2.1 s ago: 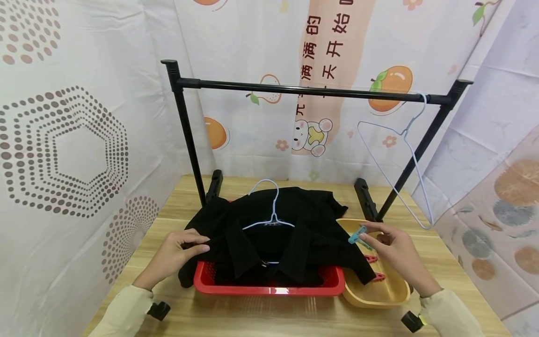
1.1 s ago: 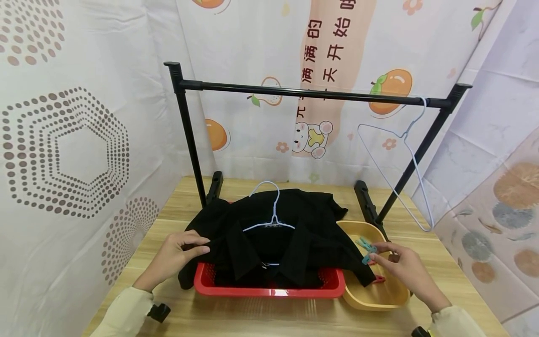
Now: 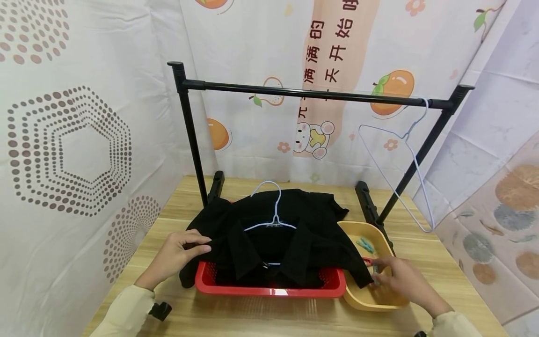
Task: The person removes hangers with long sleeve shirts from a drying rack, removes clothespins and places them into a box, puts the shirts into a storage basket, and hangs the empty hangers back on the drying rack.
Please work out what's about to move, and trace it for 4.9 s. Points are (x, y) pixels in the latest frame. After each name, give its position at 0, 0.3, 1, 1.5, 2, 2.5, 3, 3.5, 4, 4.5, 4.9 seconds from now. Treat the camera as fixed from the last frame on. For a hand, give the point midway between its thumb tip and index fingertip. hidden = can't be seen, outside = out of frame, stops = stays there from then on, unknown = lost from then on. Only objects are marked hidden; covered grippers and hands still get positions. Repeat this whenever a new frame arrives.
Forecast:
teal clothespin: (376, 273) (378, 277) (383, 292) stops
light blue wire hanger: (275, 224) (275, 224) (275, 224) (275, 224) (275, 224) (274, 222) (272, 210) (261, 209) (254, 213) (247, 215) (239, 210)
left hand: (207, 248) (207, 248) (207, 249) (207, 249) (206, 249) (206, 247) (212, 232) (227, 221) (235, 216) (225, 219) (213, 216)
right hand: (372, 276) (371, 278) (375, 274) (358, 251) (345, 257) (345, 253) (343, 242) (334, 235) (324, 235) (320, 238) (336, 234)

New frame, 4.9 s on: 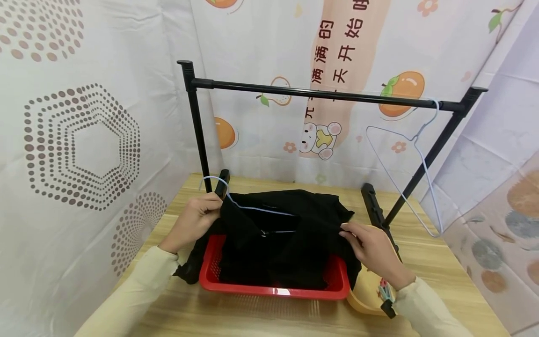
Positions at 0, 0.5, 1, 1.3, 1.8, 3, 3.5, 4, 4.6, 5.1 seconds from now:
left hand: (219, 214) (220, 216) (218, 217) (222, 215) (220, 216) (221, 216) (228, 215) stops
right hand: (341, 235) (326, 238) (330, 225) (335, 232) (324, 224) (328, 227) unknown

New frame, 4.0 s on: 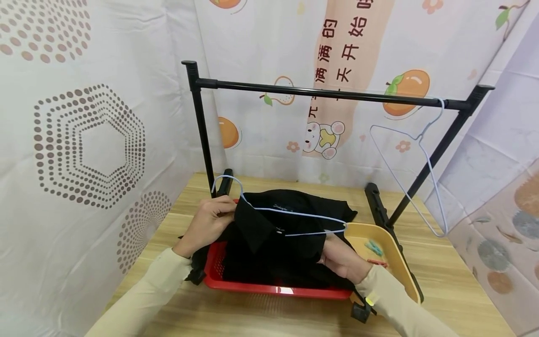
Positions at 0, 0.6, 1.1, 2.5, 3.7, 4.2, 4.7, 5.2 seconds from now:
light blue wire hanger: (256, 210) (255, 211) (256, 211) (264, 217) (285, 215) (294, 212) (302, 211) (305, 210)
right hand: (310, 245) (318, 228) (323, 225) (324, 233) (350, 230) (359, 228) (366, 228) (371, 227)

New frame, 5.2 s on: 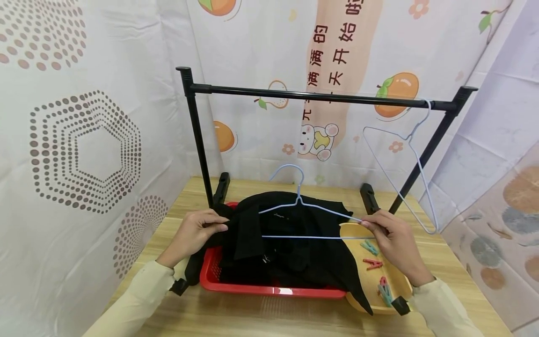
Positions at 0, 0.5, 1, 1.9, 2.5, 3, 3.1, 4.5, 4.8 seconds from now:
light blue wire hanger: (300, 211) (317, 206) (329, 193) (327, 194) (333, 191) (341, 182) (347, 177) (389, 153) (389, 153)
left hand: (225, 228) (219, 233) (221, 242) (211, 237) (206, 249) stops
right hand: (363, 226) (380, 225) (389, 222) (388, 223) (392, 221) (400, 220) (404, 217) (435, 202) (437, 201)

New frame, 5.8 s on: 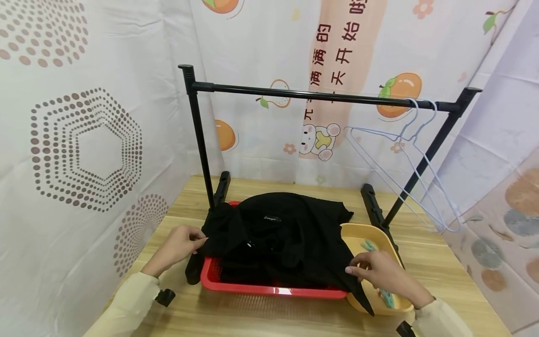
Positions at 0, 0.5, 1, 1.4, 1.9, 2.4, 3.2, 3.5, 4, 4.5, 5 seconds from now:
left hand: (202, 244) (222, 233) (234, 267) (239, 260) (230, 276) (222, 231) (246, 217) (247, 219) (241, 206) (221, 248) (217, 273)
right hand: (347, 273) (343, 274) (348, 262) (315, 239) (311, 275) (330, 255) (327, 217) (329, 218) (325, 200) (310, 248) (308, 288)

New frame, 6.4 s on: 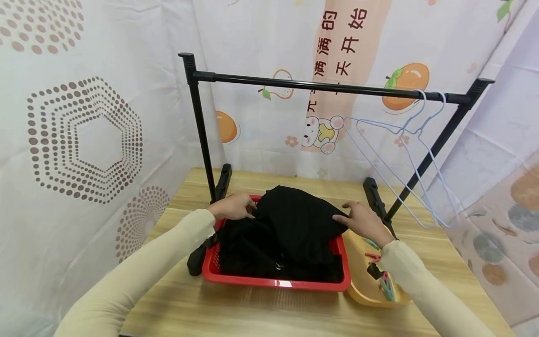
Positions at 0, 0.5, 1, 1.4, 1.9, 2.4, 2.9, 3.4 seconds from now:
left hand: (251, 216) (243, 208) (219, 260) (216, 268) (229, 254) (269, 226) (248, 244) (249, 232)
right hand: (337, 214) (337, 212) (326, 266) (318, 282) (299, 263) (297, 269) (299, 271) (305, 272)

